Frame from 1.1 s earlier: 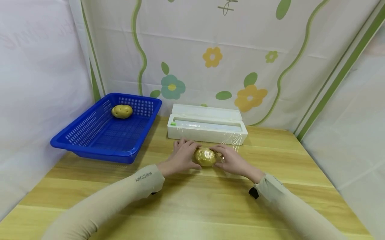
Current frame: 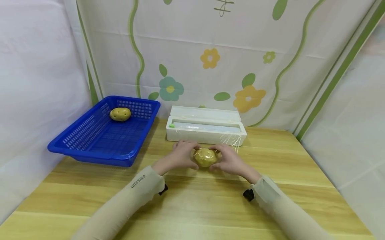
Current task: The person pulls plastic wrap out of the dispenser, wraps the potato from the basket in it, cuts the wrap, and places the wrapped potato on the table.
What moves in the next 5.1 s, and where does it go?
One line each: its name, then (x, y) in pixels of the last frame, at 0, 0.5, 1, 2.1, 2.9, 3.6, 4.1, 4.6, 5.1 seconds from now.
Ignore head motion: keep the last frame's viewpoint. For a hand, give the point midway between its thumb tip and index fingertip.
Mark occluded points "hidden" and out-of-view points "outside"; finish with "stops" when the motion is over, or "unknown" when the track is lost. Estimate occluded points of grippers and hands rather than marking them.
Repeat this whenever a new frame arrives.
yellow potato: (205, 157) (206, 156) (204, 155) (205, 158) (206, 152) (203, 149) (203, 147) (204, 145) (204, 144)
left hand: (200, 159) (200, 158) (199, 159) (201, 159) (201, 157) (199, 150) (198, 151) (199, 146) (200, 147)
right hand: (210, 160) (209, 159) (209, 159) (210, 160) (209, 154) (207, 152) (205, 149) (205, 145) (206, 144)

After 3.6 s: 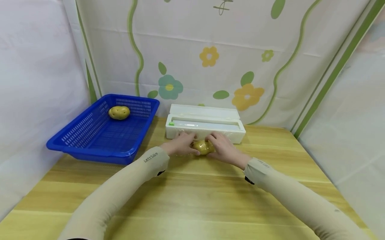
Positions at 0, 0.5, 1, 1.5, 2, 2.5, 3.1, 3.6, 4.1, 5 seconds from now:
yellow potato: (203, 147) (203, 145) (204, 142) (204, 142) stops
right hand: (207, 149) (204, 146) (205, 143) (206, 142) (207, 138) (207, 137) (208, 142) stops

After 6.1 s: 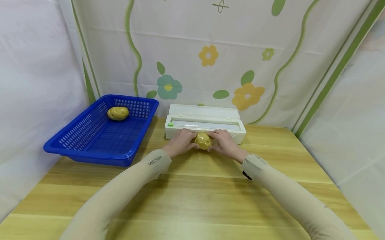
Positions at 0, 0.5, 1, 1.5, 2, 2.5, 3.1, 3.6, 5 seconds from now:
green slide cutter: (170, 125) (170, 125) (170, 125) (170, 125) (170, 125) (170, 125) (171, 124) (171, 125) (199, 126)
left hand: (198, 145) (198, 146) (200, 142) (185, 130) (176, 124) (177, 125) (176, 127) stops
right hand: (207, 143) (206, 144) (206, 143) (206, 141) (194, 132) (181, 123) (171, 124) (171, 125) (199, 128)

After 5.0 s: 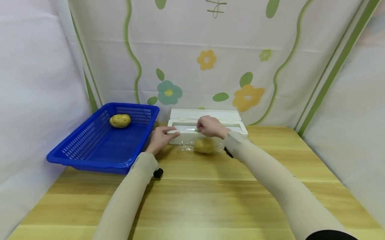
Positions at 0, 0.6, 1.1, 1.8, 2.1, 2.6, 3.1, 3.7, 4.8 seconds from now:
green slide cutter: (199, 129) (233, 131) (244, 131) stops
right hand: (200, 131) (233, 131) (246, 131) unknown

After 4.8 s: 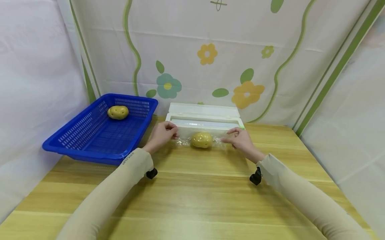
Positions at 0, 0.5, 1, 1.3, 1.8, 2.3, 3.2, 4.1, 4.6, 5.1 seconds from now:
clear plastic wrap sheet: (202, 138) (202, 139) (202, 139) (202, 140) (203, 141) (203, 141) (202, 140) (204, 140) (206, 145) (203, 152)
left hand: (176, 129) (179, 130) (180, 134) (179, 142) (181, 143) (188, 146) (191, 136) (194, 138) (198, 138) (201, 142)
right hand: (225, 137) (224, 137) (225, 141) (231, 145) (228, 151) (222, 150) (214, 136) (210, 142) (209, 145) (206, 151)

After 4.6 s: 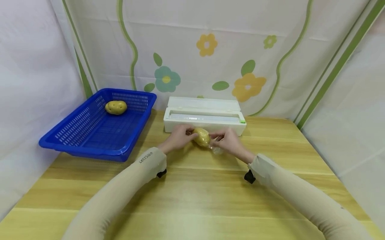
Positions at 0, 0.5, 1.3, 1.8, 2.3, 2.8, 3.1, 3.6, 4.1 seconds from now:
yellow potato: (202, 137) (201, 140) (201, 144) (200, 146) (201, 146) (206, 147) (206, 148) (214, 146) (216, 146)
clear plastic wrap sheet: (206, 140) (203, 148) (202, 152) (202, 154) (202, 154) (207, 152) (208, 155) (215, 150) (216, 149)
left hand: (198, 134) (201, 138) (200, 142) (200, 144) (201, 144) (198, 146) (203, 153) (210, 159) (217, 165)
right hand: (209, 140) (206, 146) (205, 143) (204, 146) (205, 145) (216, 146) (218, 149) (221, 153) (225, 157)

